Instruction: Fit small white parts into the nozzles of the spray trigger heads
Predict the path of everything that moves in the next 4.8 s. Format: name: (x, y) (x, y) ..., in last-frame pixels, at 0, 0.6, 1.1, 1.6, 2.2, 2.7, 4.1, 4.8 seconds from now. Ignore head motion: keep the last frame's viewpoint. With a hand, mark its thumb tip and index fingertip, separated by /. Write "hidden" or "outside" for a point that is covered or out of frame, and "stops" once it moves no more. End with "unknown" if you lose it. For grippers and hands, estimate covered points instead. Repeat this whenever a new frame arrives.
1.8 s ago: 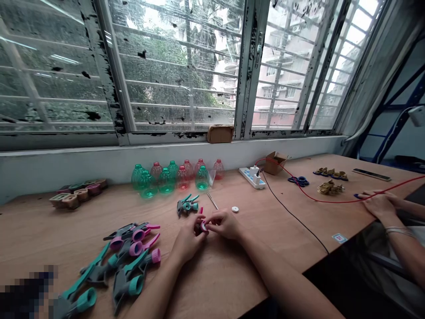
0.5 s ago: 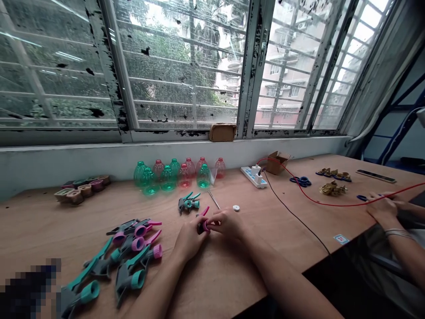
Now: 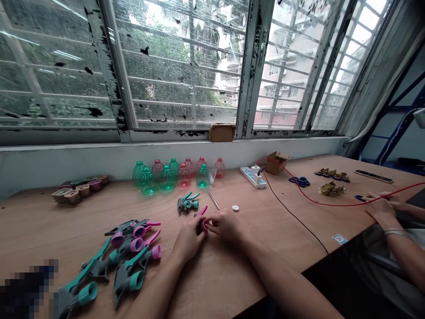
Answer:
pink and grey spray trigger head: (202, 224) (178, 203) (176, 209) stops
pink and grey spray trigger head: (137, 230) (137, 230) (137, 230) (137, 230) (153, 205) (207, 225) (200, 224) (202, 224)
small white round insert: hidden hidden (235, 207) (235, 207) (234, 206) (226, 202) (204, 224) (204, 225)
left hand: (205, 231)/(211, 220) (179, 207)/(182, 201) (168, 204)/(172, 196) (138, 228)/(150, 224) (156, 209)/(158, 207) (209, 231)/(212, 227) (204, 230)/(208, 230) (205, 230)/(208, 228)
right hand: (208, 225)/(204, 225) (231, 202)/(232, 195) (235, 209)/(234, 204) (234, 209)/(234, 207) (233, 207)/(234, 204) (226, 204)/(225, 196) (205, 226)/(203, 226) (211, 222)/(207, 224)

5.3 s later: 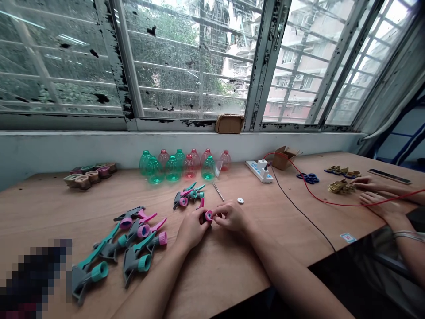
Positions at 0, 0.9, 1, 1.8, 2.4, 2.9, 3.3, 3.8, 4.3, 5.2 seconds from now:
pink and grey spray trigger head: (206, 214) (198, 205) (186, 194) (175, 193) (167, 200) stops
pink and grey spray trigger head: (129, 217) (129, 217) (129, 217) (129, 217) (129, 217) (129, 217) (138, 212) (197, 198) (210, 215) (208, 217)
small white round insert: (209, 215) (200, 207) (188, 195) (177, 193) hidden hidden hidden hidden hidden hidden
small white round insert: hidden (239, 199) (239, 199) (239, 197) (235, 195) (231, 197) (227, 199) (220, 202) (214, 214) (212, 218)
left hand: (209, 220)/(212, 218) (199, 210)/(203, 207) (187, 200)/(190, 196) (176, 203)/(180, 192) (164, 193)/(162, 187) (124, 220)/(141, 216) (134, 220)/(141, 215) (200, 206)/(198, 201) (215, 221)/(215, 216) (213, 222)/(214, 219)
right hand: (216, 219)/(210, 221) (240, 202)/(239, 197) (240, 201)/(239, 198) (239, 200)/(239, 195) (234, 195)/(234, 194) (230, 195)/(231, 195) (230, 195)/(232, 195) (221, 206)/(217, 196) (213, 221)/(211, 212) (214, 218)/(211, 217)

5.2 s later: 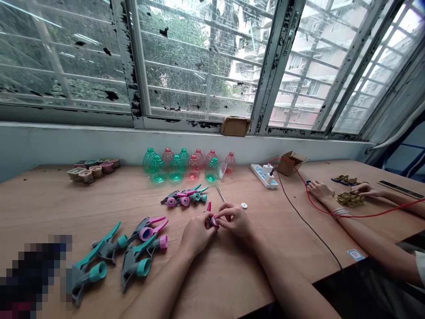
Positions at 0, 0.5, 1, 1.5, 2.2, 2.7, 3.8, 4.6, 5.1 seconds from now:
pink and grey spray trigger head: (211, 220) (212, 220) (212, 220) (212, 220) (212, 219) (213, 219) (171, 185) (156, 201) (156, 201)
pink and grey spray trigger head: (143, 232) (143, 232) (143, 232) (143, 232) (143, 232) (143, 232) (143, 232) (143, 232) (153, 210)
small white round insert: (214, 221) (215, 221) (216, 221) (215, 221) (215, 220) (216, 220) (173, 186) hidden hidden
small white round insert: hidden hidden hidden hidden hidden (243, 204) (242, 204) (243, 202) (246, 195)
left hand: (216, 225)/(217, 222) (215, 226)/(217, 222) (215, 227)/(217, 222) (215, 227)/(216, 225) (214, 226)/(216, 222) (212, 226)/(215, 218) (172, 192)/(174, 187) (131, 222)/(152, 216) (150, 217)/(153, 215)
right hand: (216, 221)/(214, 219) (215, 221)/(214, 222) (223, 225)/(217, 226) (221, 228)/(215, 228) (243, 200)/(239, 198) (244, 207)/(243, 201) (242, 205)/(242, 204) (242, 204)/(243, 202) (243, 192)/(244, 194)

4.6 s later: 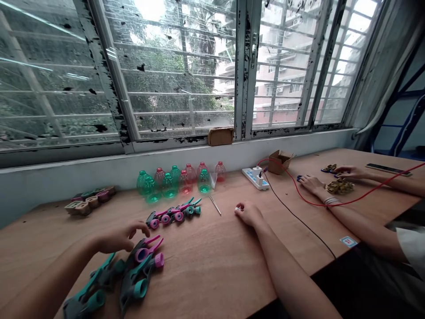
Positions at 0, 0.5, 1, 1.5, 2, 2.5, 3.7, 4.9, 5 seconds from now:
pink and grey spray trigger head: (139, 253) (145, 232) (204, 228) (204, 229) (203, 229) (205, 232) (205, 232) (202, 229) (204, 228)
small white round insert: (237, 209) (237, 201) (224, 212) (207, 226) (205, 228) hidden hidden (205, 229) (206, 229)
left hand: (127, 247)/(148, 238) (143, 240)/(148, 237) (207, 232)/(210, 228) (207, 234)/(209, 229) (206, 233)/(209, 229) (209, 234)/(211, 230) (209, 236)/(210, 233) (204, 236)/(208, 229) (207, 237)/(209, 227)
right hand: (236, 211)/(237, 209) (233, 200)/(235, 201) (211, 222)/(210, 216) (208, 232)/(208, 227) (208, 233)/(205, 230) (208, 231)/(208, 232) (210, 232)/(209, 232) (207, 236)/(204, 226) (208, 236)/(205, 226)

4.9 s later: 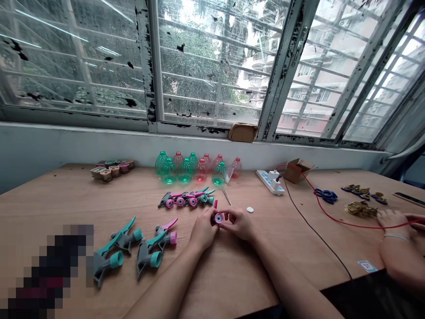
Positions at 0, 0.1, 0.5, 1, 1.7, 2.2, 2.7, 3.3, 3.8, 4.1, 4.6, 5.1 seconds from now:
pink and grey spray trigger head: (216, 217) (218, 217) (225, 208) (220, 206) stops
pink and grey spray trigger head: (169, 238) (169, 238) (169, 238) (169, 238) (169, 238) (181, 228) (212, 229) (218, 239) (213, 227) stops
small white round insert: (218, 218) (220, 218) (227, 209) hidden hidden hidden hidden hidden hidden hidden hidden hidden
small white round insert: hidden hidden hidden hidden (248, 208) (249, 205) (248, 204) (250, 206) (224, 217) (217, 226) (214, 228) (214, 228)
left hand: (216, 225)/(221, 218) (219, 226)/(223, 217) (223, 225)/(223, 217) (223, 227)/(224, 218) (186, 219)/(191, 216) (181, 233)/(193, 224) (212, 232)/(219, 228) (219, 248)/(227, 241) (216, 233)/(220, 226) stops
right hand: (220, 225)/(218, 215) (221, 225)/(219, 215) (227, 214)/(226, 208) (233, 209)/(234, 200) (249, 209)/(247, 206) (249, 205)/(248, 203) (247, 202)/(246, 200) (243, 205)/(242, 202) (224, 222)/(221, 213) (217, 231)/(214, 223) (216, 230)/(213, 230) (216, 228)/(213, 229)

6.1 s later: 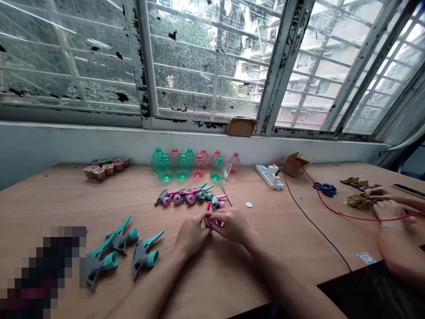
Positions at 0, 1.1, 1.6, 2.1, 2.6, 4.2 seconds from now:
pink and grey spray trigger head: (207, 221) (206, 221) (207, 221) (206, 221) (207, 223) (167, 213)
left hand: (209, 227)/(216, 219) (207, 229)/(213, 219) (206, 229)/(213, 221) (205, 229)/(211, 221) (208, 230)/(219, 219) (150, 245)/(160, 233)
right hand: (212, 223)/(212, 226) (213, 228)/(214, 230) (212, 229)/(209, 229) (212, 229)/(209, 230) (212, 225)/(210, 227) (245, 207)/(246, 202)

